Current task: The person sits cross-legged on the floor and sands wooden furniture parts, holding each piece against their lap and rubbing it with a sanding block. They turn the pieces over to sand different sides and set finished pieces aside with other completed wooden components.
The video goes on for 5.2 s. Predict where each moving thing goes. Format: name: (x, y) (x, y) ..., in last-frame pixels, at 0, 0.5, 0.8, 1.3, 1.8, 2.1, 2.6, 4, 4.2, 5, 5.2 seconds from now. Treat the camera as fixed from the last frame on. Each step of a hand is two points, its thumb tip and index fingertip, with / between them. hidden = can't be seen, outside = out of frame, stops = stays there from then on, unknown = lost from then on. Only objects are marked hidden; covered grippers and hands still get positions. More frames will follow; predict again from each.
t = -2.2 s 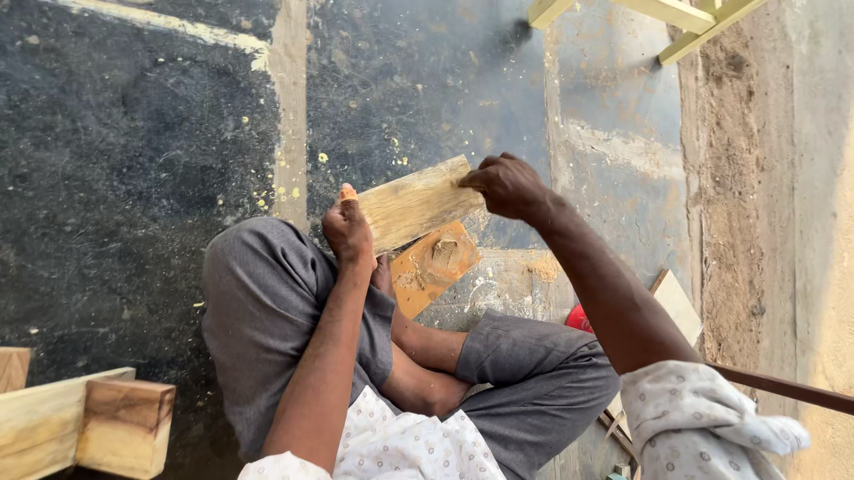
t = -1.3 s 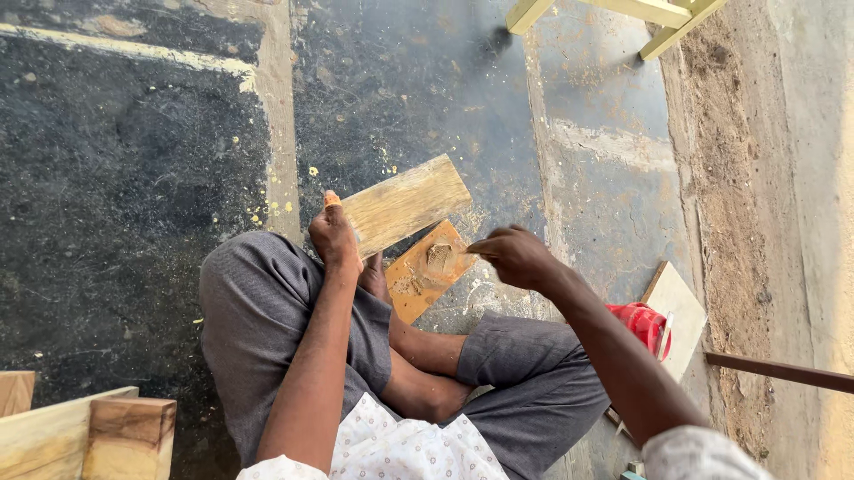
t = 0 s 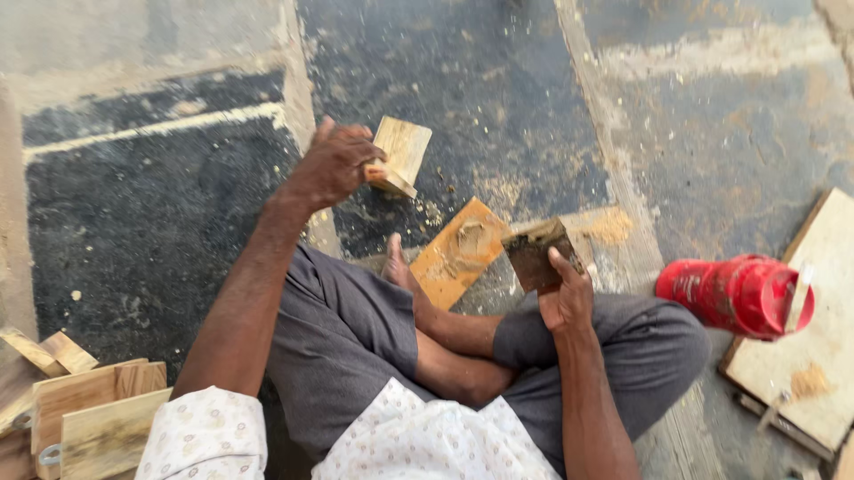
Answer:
L-shaped wooden bracket: (398, 155) (361, 194) (358, 196) (391, 199) (392, 208) (395, 220) (402, 200) (384, 231) (393, 217) (388, 230) (388, 228)
flat dark metal scraper: (539, 253) (500, 220) (501, 229) (503, 228) (504, 249) (418, 211) hidden hidden (417, 228) (424, 198) (425, 190)
left hand: (384, 173)/(380, 161) (290, 170)/(302, 174) (269, 165)/(302, 174) (375, 161)/(363, 129) (407, 153)/(385, 132) (396, 157)/(394, 144) (391, 156)/(395, 142) (383, 153)/(385, 145) (389, 150)/(389, 136) (398, 144)/(398, 134) (396, 139)/(394, 128)
right hand: (552, 256)/(553, 241) (505, 226)/(493, 210) (511, 239)/(502, 223) (509, 239)/(499, 221) (510, 255)/(497, 246) (423, 221)/(415, 210) (403, 237)/(400, 230) (394, 210)/(389, 207) (425, 238)/(409, 237) (383, 201)/(382, 194) (386, 209)/(383, 198)

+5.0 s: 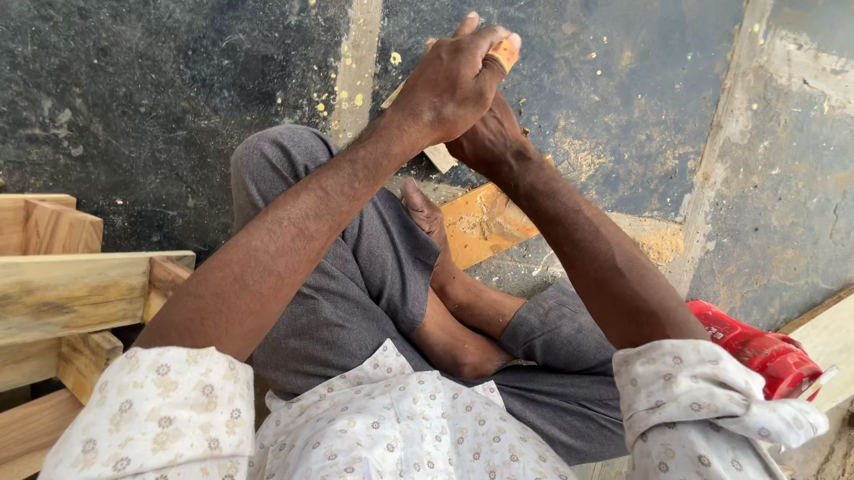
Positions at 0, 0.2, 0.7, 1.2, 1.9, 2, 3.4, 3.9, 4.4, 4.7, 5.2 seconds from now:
L-shaped wooden bracket: (439, 156) (439, 153) (456, 128) (442, 145) (444, 145) (442, 151) (388, 99) (376, 107) (386, 104) (388, 104) (379, 104)
flat dark metal scraper: (486, 129) (492, 120) (506, 99) hidden hidden hidden (518, 185) (492, 157) (509, 148) (541, 153) (563, 236)
left hand: (507, 54)/(505, 36) (507, 46)/(502, 24) (514, 45)/(501, 52) (493, 36)/(489, 11) (495, 36)/(506, 36) (500, 52)/(514, 23) (347, 19)/(345, 16) (335, 31)/(331, 30) (345, 29)/(342, 31) (347, 33)/(344, 32) (341, 37)/(335, 43)
right hand: (437, 109)/(439, 101) (438, 122)/(439, 107) (510, 113)/(493, 113) (448, 93)/(463, 95) (453, 110)/(446, 111) (444, 108)/(446, 109) (517, 199)/(518, 180) (480, 172)/(506, 145) (513, 178)/(511, 144) (542, 160)/(529, 142) (562, 231)/(575, 202)

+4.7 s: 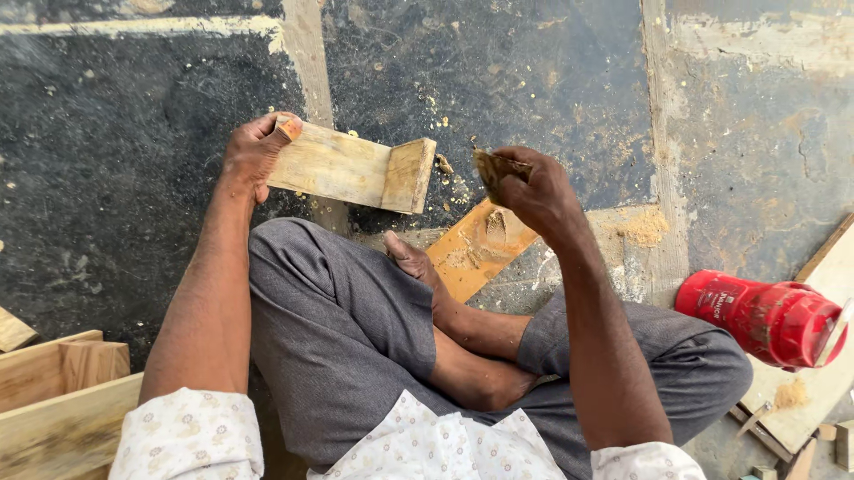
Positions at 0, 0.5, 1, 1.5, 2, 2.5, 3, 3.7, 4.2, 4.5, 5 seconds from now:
L-shaped wooden bracket: (352, 169) (345, 171) (344, 173) (345, 171) (344, 170) (349, 170) (358, 170) (372, 160) stops
flat dark metal scraper: (496, 173) (547, 241) (550, 238) (541, 237) (533, 236) (520, 248) (431, 180) (433, 185) (420, 180) (441, 154) (425, 139)
small lump of brown wood putty: (443, 164) (443, 164) (442, 168) (498, 222) (495, 219) (495, 219) hidden hidden hidden hidden hidden
left hand: (299, 121)/(297, 121) (296, 126)/(293, 132) (294, 128)/(293, 131) (296, 125)/(295, 129) (296, 125)/(293, 133) (298, 123)/(295, 136) (310, 121)/(304, 140) (322, 112)/(312, 125) stops
right hand: (499, 179)/(484, 166) (543, 236)/(548, 206) (452, 186)/(448, 161) (513, 231)/(515, 209) (543, 245)/(537, 242) (529, 253)/(513, 244) (437, 198)/(424, 172) (451, 198)/(421, 185) (451, 186)/(417, 179) (462, 180)/(441, 158) (450, 156)/(423, 141)

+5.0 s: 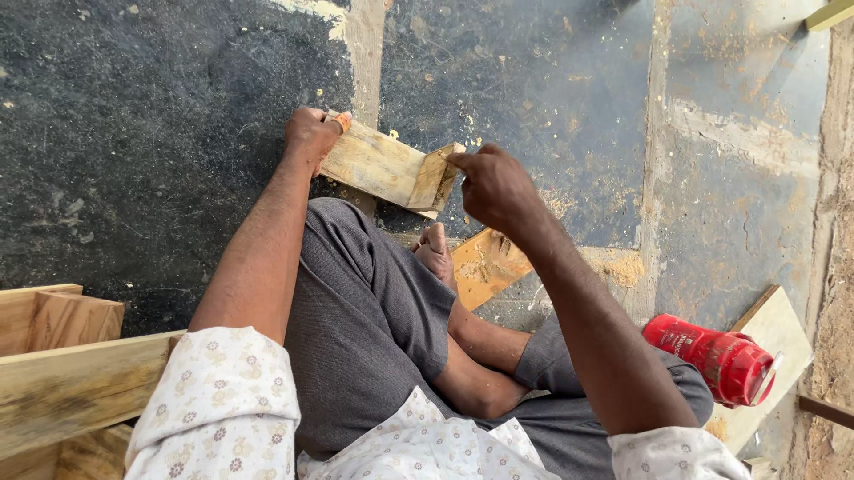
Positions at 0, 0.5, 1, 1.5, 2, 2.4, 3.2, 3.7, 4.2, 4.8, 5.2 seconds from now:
L-shaped wooden bracket: (390, 168) (392, 169) (391, 170) (374, 179) (362, 180) (372, 171) (428, 155) (468, 228) (483, 247) (501, 230) (472, 220)
flat dark metal scraper: (456, 160) (477, 157) (435, 218) (461, 219) (437, 203) (503, 213) (476, 197) (557, 215) (535, 207) (517, 275) (522, 210)
left hand: (352, 114)/(336, 121) (354, 117)/(342, 128) (353, 115)/(341, 125) (365, 163)/(358, 154) (374, 206)/(352, 174) (359, 189)/(346, 174) (349, 133)/(388, 133) (461, 159)/(443, 119) (470, 185)/(467, 139) (496, 197)/(486, 183) (457, 190)/(449, 163)
right hand: (478, 180)/(453, 161) (501, 168)/(472, 154) (458, 236)/(437, 215) (465, 222)/(464, 201) (439, 204)/(438, 185) (512, 214)/(509, 197) (491, 195)/(485, 181) (554, 235)/(555, 215) (573, 230)/(520, 213) (524, 284)/(518, 252) (510, 239)/(502, 208)

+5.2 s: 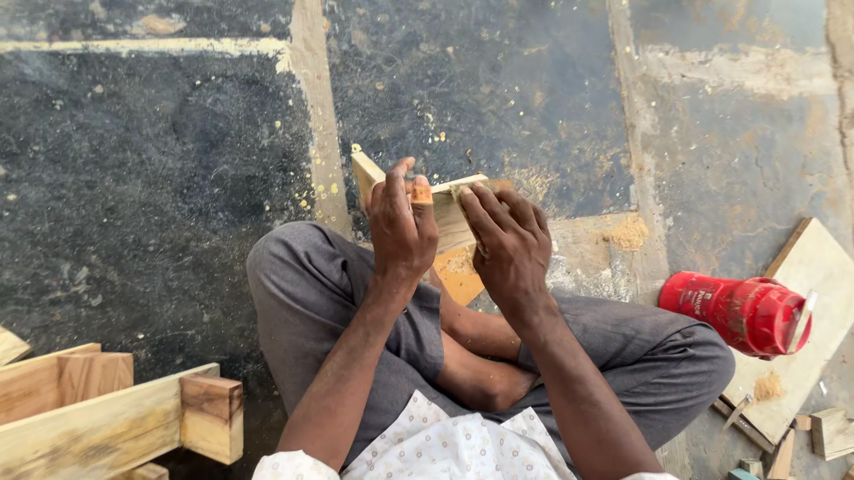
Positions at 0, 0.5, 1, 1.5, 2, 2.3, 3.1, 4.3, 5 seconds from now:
L-shaped wooden bracket: (443, 211) (422, 199) (411, 203) (418, 189) (424, 200) (427, 200) (441, 210) (439, 205) (421, 192)
flat dark metal scraper: (491, 191) (478, 177) (465, 175) (446, 200) (490, 166) (493, 161) (487, 181) (493, 149) (454, 191)
left hand: (420, 184)/(409, 159) (380, 173)/(374, 150) (375, 179)/(367, 155) (370, 178)/(361, 153) (371, 180)/(363, 153) (371, 178)/(360, 146) (398, 192)/(386, 158) (394, 185)/(380, 148) (383, 180)/(373, 149)
right hand: (485, 223)/(469, 193) (465, 209)/(446, 184) (440, 213)/(426, 182) (442, 234)/(422, 204) (478, 208)/(454, 182) (475, 197)/(457, 172) (471, 183)/(466, 184) (511, 167)/(489, 146) (449, 227)/(433, 191)

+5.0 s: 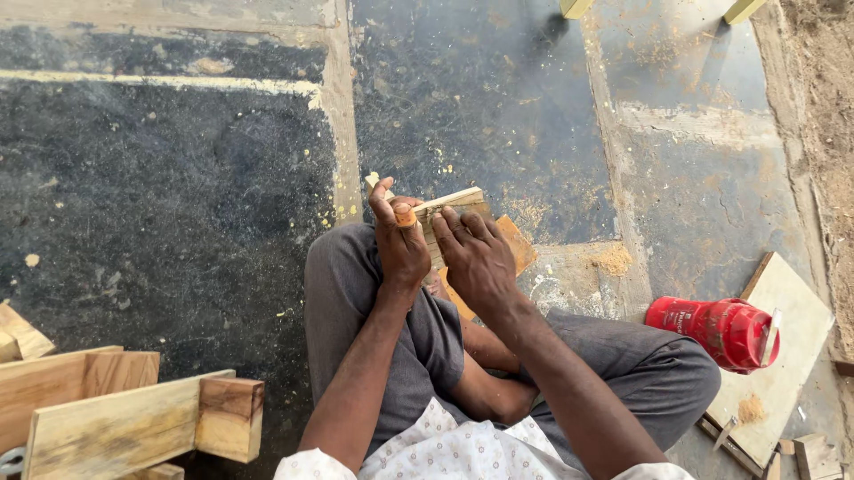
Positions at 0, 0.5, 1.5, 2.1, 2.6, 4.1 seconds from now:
flat dark metal scraper: (460, 216) (452, 227) (448, 215) (472, 217) (458, 235) (439, 233)
left hand: (401, 204)/(390, 179) (386, 208)/(385, 186) (376, 218)/(386, 195) (377, 198)/(373, 183) (389, 184)/(376, 167) (370, 182)/(364, 170)
right hand: (455, 249)/(442, 216) (431, 270)/(421, 238) (421, 256)/(411, 221) (474, 254)/(453, 223) (444, 264)/(436, 235) (431, 251)/(429, 221)

